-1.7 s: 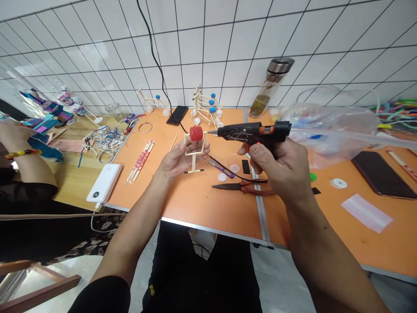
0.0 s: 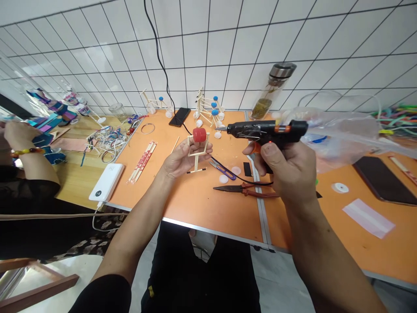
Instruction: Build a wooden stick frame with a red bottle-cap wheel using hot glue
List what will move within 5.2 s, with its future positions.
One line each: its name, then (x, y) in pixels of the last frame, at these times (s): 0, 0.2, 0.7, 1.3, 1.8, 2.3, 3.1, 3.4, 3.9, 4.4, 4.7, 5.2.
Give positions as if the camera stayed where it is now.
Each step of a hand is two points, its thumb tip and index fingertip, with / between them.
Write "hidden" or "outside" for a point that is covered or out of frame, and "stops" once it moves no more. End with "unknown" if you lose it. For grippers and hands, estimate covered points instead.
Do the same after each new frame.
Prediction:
black hot glue gun: (266, 133) (255, 143) (235, 154) (232, 154) (233, 154) (232, 154) (229, 156) (229, 156) (227, 157) (232, 155) stops
right hand: (259, 140)/(253, 147) (246, 154)/(238, 159) (226, 167)/(222, 157) (224, 167)/(221, 150) (225, 167)/(222, 148) (226, 166)/(224, 149) (226, 166)/(222, 150) (225, 167)/(222, 149) (222, 167)/(221, 150) (225, 167)/(223, 149) stops

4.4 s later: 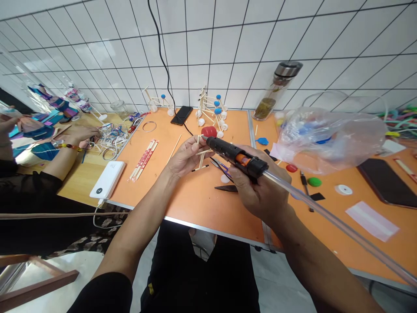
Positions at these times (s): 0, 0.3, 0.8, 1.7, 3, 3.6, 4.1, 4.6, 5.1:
wooden stick frame with red bottle-cap wheel: (204, 149) (204, 149) (206, 150) (199, 145) (210, 145) (201, 126) (202, 131) stops
black hot glue gun: (237, 155) (236, 155) (237, 153) (275, 124) (277, 126) (260, 132) (236, 144) stops
left hand: (199, 143)/(205, 144) (199, 144)/(205, 145) (200, 145)/(205, 145) (194, 134)/(198, 140) (216, 151)/(207, 144) (206, 134)/(204, 128) (208, 136)/(206, 133) (203, 138)/(208, 136) (202, 139)/(208, 137)
right hand: (230, 167)/(227, 148) (229, 166)/(227, 148) (229, 165)/(227, 147) (285, 124)/(261, 139) (278, 122)/(267, 137) (254, 140)/(249, 145) (231, 152)/(229, 152) stops

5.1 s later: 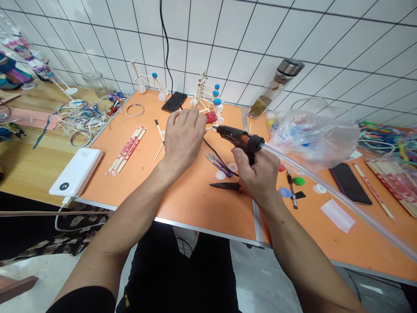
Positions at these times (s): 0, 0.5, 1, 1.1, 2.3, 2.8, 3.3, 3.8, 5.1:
wooden stick frame with red bottle-cap wheel: (204, 121) (204, 121) (204, 121) (204, 121) (205, 121) (205, 121) (204, 121) (204, 120) (214, 130)
black hot glue gun: (240, 139) (241, 138) (240, 138) (240, 138) (240, 139) (241, 139) (242, 137) (243, 137) (265, 128)
left hand: (201, 130)/(208, 127) (198, 129)/(205, 123) (198, 129)/(205, 122) (197, 129)/(204, 123) (199, 130)/(207, 122) (200, 130)/(207, 123) (199, 130)/(205, 124) (200, 129)/(205, 123) (207, 136)/(211, 133)
right hand: (234, 149)/(231, 147) (235, 149)/(231, 149) (236, 148)/(232, 147) (235, 148)/(231, 147) (235, 148)/(232, 149) (235, 148)/(232, 149) (238, 148)/(234, 150) (238, 147)/(235, 150) (263, 136)/(253, 143)

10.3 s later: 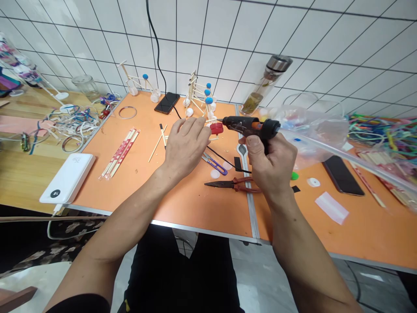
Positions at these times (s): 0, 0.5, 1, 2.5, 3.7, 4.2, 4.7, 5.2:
wooden stick frame with red bottle-cap wheel: (209, 130) (209, 130) (209, 129) (202, 134) (200, 131) (200, 131) (199, 130) (205, 137)
black hot glue gun: (251, 127) (251, 125) (256, 124) (274, 121) (272, 122) (267, 125) (257, 128) (254, 131)
left hand: (201, 137)/(208, 135) (202, 137)/(206, 135) (203, 138)/(206, 135) (197, 128)/(203, 125) (195, 124)/(200, 125) (194, 122)/(197, 126) (196, 117)/(195, 126) (205, 121)/(202, 132)
right hand: (249, 135)/(242, 142) (250, 134)/(244, 141) (255, 132)/(245, 139) (285, 127)/(257, 134) (282, 128)/(256, 131) (275, 130)/(253, 135) (263, 134)/(244, 140) (255, 138)/(238, 138)

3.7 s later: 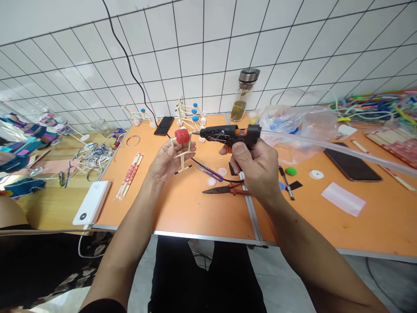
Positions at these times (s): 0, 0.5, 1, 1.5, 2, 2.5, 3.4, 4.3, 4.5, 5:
wooden stick frame with red bottle-cap wheel: (182, 150) (183, 150) (183, 149) (191, 153) stops
black hot glue gun: (230, 136) (228, 138) (223, 141) (220, 144) (219, 143) (218, 143) (218, 144) (217, 145) stops
left hand: (174, 147)/(184, 144) (173, 146)/(183, 145) (175, 142)/(181, 146) (187, 141)/(189, 148) stops
right hand: (233, 141)/(225, 143) (230, 143)/(224, 146) (224, 146)/(219, 151) (218, 150)/(213, 151) (217, 149)/(212, 148) (215, 151)/(210, 151) (216, 151)/(216, 159) (214, 152)/(207, 151) (212, 154)/(208, 154) (213, 160)/(209, 150)

